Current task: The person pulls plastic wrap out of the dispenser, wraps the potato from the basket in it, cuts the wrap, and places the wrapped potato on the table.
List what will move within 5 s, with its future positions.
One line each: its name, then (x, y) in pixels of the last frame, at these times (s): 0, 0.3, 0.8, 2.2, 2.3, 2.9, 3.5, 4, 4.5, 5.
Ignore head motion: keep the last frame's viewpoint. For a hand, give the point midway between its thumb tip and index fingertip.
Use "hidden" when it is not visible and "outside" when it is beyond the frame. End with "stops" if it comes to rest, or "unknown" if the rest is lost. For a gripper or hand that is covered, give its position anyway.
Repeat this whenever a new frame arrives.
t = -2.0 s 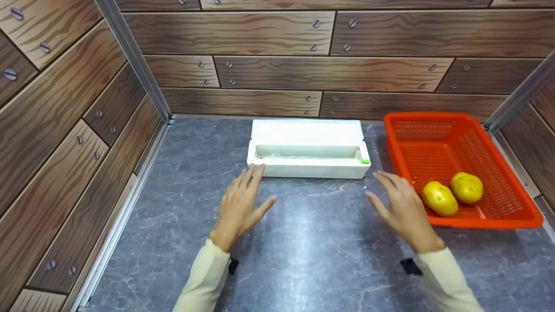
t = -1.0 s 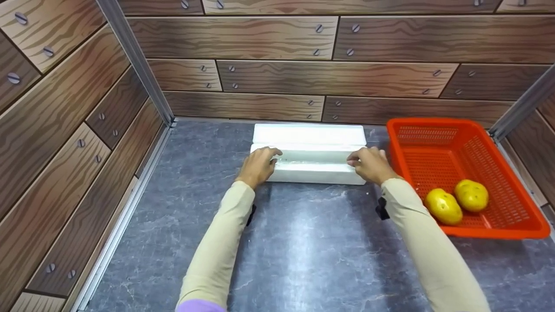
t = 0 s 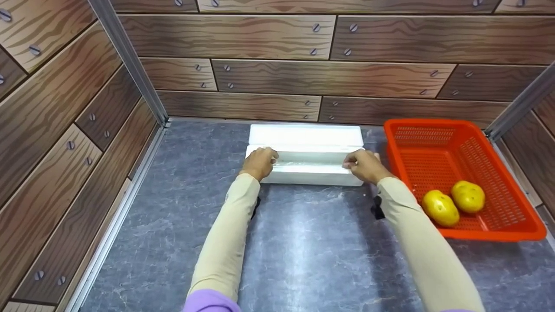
clear plastic wrap sheet: (310, 164) (309, 163) (310, 163) (311, 162) (310, 161) (310, 161) (310, 159) (309, 156) (311, 152) (312, 151)
left hand: (284, 164) (284, 166) (283, 167) (279, 164) (277, 165) (278, 161) (276, 154) (274, 148) (273, 141) (272, 135)
right hand: (350, 170) (349, 167) (352, 169) (358, 166) (359, 166) (359, 162) (363, 155) (366, 149) (367, 142) (372, 135)

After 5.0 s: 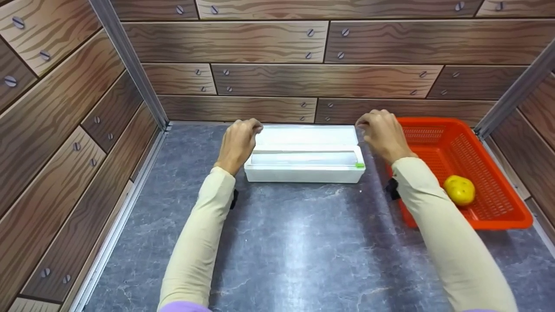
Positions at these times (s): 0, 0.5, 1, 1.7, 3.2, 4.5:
clear plastic wrap sheet: (308, 143) (308, 141) (309, 138) (309, 135) (310, 128) (312, 155)
left hand: (270, 134) (270, 129) (269, 125) (269, 119) (268, 106) (264, 155)
right hand: (365, 132) (368, 129) (369, 125) (370, 117) (376, 104) (385, 143)

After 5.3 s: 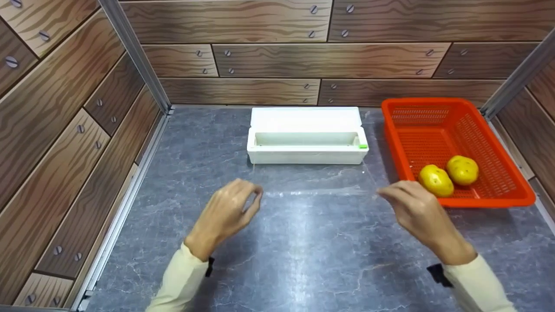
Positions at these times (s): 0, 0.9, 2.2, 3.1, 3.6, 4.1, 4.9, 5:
clear plastic wrap sheet: (314, 175) (312, 193) (309, 199) stops
left hand: (269, 198) (273, 229) (275, 237) stops
right hand: (386, 197) (372, 234) (365, 240) (369, 240) (370, 240) (370, 242) (428, 169) (434, 165)

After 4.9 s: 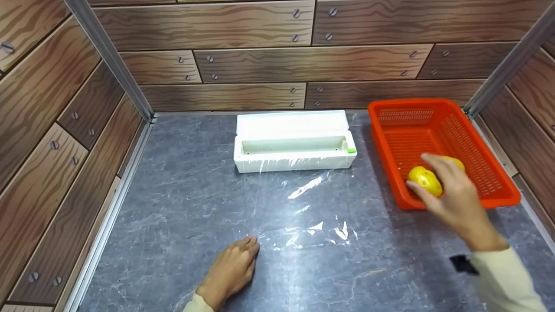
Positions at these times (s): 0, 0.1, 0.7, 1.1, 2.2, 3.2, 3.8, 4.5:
yellow potato: (425, 181) (425, 181) (425, 181) (425, 181) (420, 179) (428, 150) (398, 149) (344, 183)
right hand: (416, 174) (422, 169) (427, 173) (428, 181) (422, 184) (429, 156) (401, 155) (349, 186)

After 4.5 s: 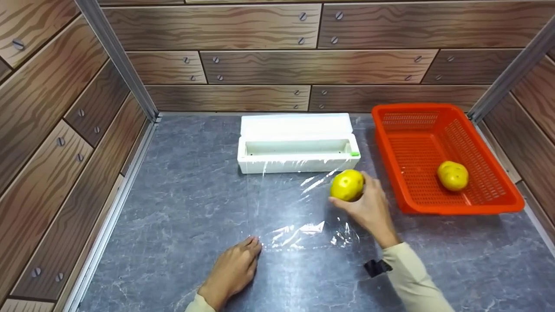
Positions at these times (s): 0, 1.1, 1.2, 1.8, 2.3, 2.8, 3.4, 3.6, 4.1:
clear plastic wrap sheet: (304, 207) (295, 206) (295, 206) (291, 205) stops
yellow potato: (347, 185) (313, 202) (313, 202) (309, 204) stops
right hand: (352, 189) (318, 206) (318, 206) (317, 209) (319, 211) (323, 211) (336, 226) (340, 236) (343, 243)

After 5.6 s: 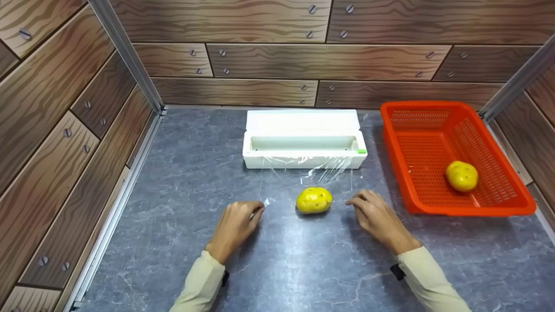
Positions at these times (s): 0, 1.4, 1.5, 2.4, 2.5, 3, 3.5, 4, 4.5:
clear plastic wrap sheet: (303, 184) (295, 175) (294, 175) (295, 175) (294, 175) (295, 175) (289, 171) stops
yellow potato: (314, 200) (314, 182) (313, 181) (313, 179) (313, 179) (313, 180) (320, 178) stops
left hand: (272, 211) (273, 177) (273, 177) (281, 180) (281, 180) (287, 177) (328, 188) (323, 182) (323, 179)
right hand: (356, 208) (339, 185) (338, 186) (337, 185) (337, 185) (337, 184) (339, 184) (335, 182) (332, 182)

